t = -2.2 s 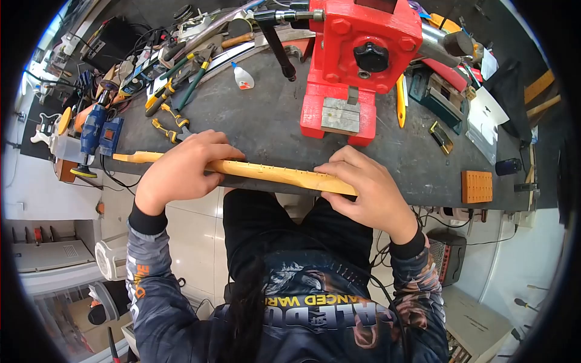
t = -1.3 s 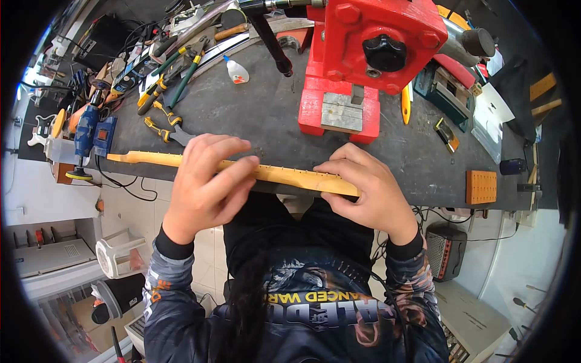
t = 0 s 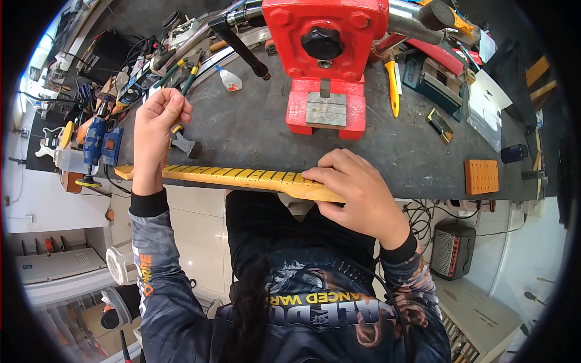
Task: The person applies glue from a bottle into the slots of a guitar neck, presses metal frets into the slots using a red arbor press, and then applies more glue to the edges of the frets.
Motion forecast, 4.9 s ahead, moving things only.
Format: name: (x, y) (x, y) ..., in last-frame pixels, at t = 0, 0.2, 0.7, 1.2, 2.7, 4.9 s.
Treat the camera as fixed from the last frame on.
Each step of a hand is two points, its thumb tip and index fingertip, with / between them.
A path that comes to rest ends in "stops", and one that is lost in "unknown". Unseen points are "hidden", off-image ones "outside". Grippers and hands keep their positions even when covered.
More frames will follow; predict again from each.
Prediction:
yellow maple guitar neck: (243, 178) (245, 177) (244, 176) (247, 170) hidden (264, 174)
white glue bottle with blue tip: (230, 80) (230, 80) (229, 79) (192, 106) (233, 169) (237, 169)
left hand: (178, 96)/(185, 99) (204, 88)/(193, 71) (238, 91)/(225, 73) (198, 112)/(196, 100) (236, 175)/(225, 164) (241, 175)/(227, 168)
right hand: (325, 202)/(312, 175) (323, 203)/(311, 177) (322, 197)/(313, 174) (330, 195)/(334, 167) unknown

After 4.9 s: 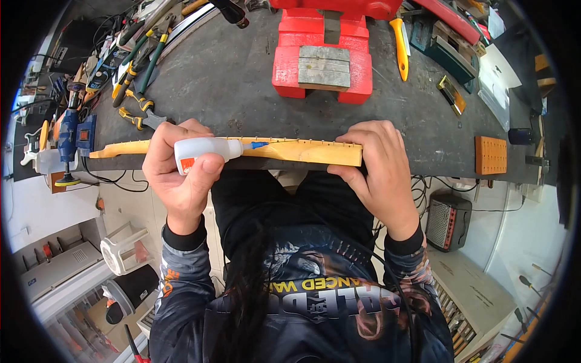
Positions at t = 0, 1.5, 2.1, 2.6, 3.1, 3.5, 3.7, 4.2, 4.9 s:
yellow maple guitar neck: (247, 150) (247, 150) hidden hidden hidden (233, 146) (227, 151) (212, 167) (220, 149)
white glue bottle with blue tip: (211, 150) (211, 150) (210, 151) (210, 150) (210, 149) (150, 129) (126, 145) (128, 188) (135, 176)
left hand: (215, 157)/(198, 149) (216, 157)/(198, 150) (217, 158)/(197, 150) (213, 159)/(199, 146) (210, 159)/(198, 144) (137, 147)/(149, 122) (115, 159)/(130, 132) (126, 202)/(127, 173) (127, 187)/(134, 161)

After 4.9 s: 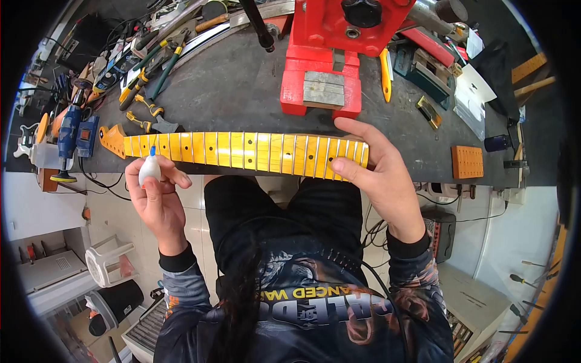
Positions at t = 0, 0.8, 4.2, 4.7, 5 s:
yellow maple guitar neck: (238, 150) (251, 153) hidden (259, 152) (258, 152)
white glue bottle with blue tip: (150, 170) (232, 154) (245, 149) stops
left hand: (143, 179)/(149, 157) (223, 166)/(222, 146) (240, 158)/(230, 149) stops

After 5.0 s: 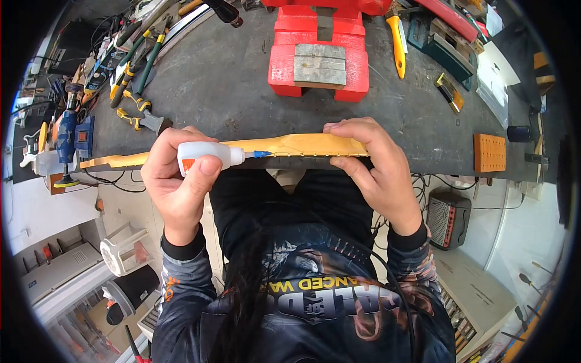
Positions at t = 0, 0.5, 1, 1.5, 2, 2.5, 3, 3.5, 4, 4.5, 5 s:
yellow maple guitar neck: (243, 146) (243, 146) (222, 151) (205, 155) (205, 148) (197, 117) (211, 66) (214, 66) (208, 68) (199, 67) (202, 67)
white glue bottle with blue tip: (212, 154) (213, 155) (136, 71) (198, 36) (189, 41) stops
left hand: (209, 159)/(205, 145) (210, 160)/(207, 146) (138, 83)/(145, 58) (200, 44)/(200, 33) (178, 118)/(171, 81) (162, 130)/(211, 94) (176, 89)/(232, 48) (178, 88)/(235, 47) (178, 87)/(234, 47) stops
right hand: (334, 162)/(337, 130) (334, 162)/(337, 130) (334, 161)/(337, 128) (337, 152)/(340, 122) (342, 135)/(336, 121) (373, 88)/(357, 90) (370, 39)/(367, 50) outside unknown

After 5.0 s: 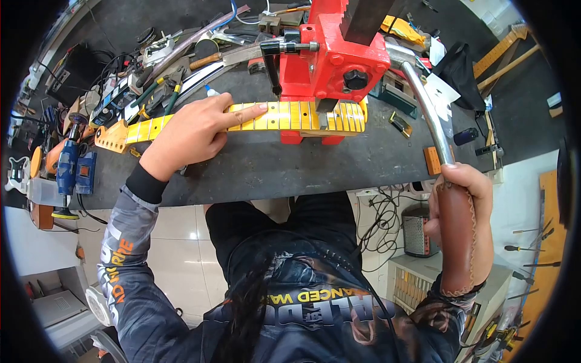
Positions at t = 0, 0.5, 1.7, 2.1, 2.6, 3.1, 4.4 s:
yellow maple guitar neck: (243, 120) hidden (240, 123) (244, 131) (227, 116) stops
steel press lever with brown leather grip: (443, 150) (420, 157) (399, 145) (396, 141) (395, 151) (397, 146) (396, 159)
black ratchet wrench handle: (272, 72) (272, 72) (272, 72) (272, 72) (272, 72) outside (263, 92)
right hand: (423, 223)/(444, 166) (422, 222)/(410, 180) (374, 187)/(386, 169) (369, 168)/(378, 172) (375, 163)/(379, 171) (377, 163)/(378, 171) (365, 182)/(350, 180)

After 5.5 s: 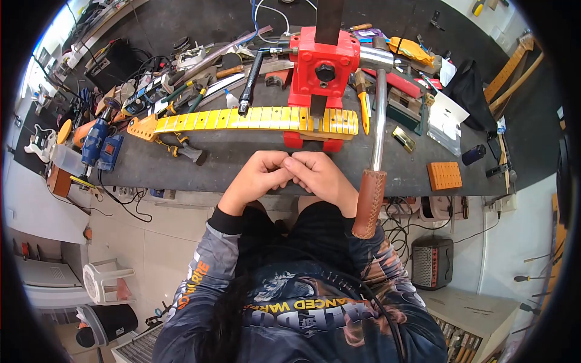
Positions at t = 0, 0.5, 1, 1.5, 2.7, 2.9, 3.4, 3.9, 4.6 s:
left hand: (293, 168)/(293, 178) (296, 167)/(294, 177) (295, 165)/(292, 174) (295, 166)/(290, 175) (240, 173)/(233, 176) (187, 170)/(183, 168) (200, 144)/(197, 145) (210, 148)/(209, 147) (290, 157)/(284, 171)

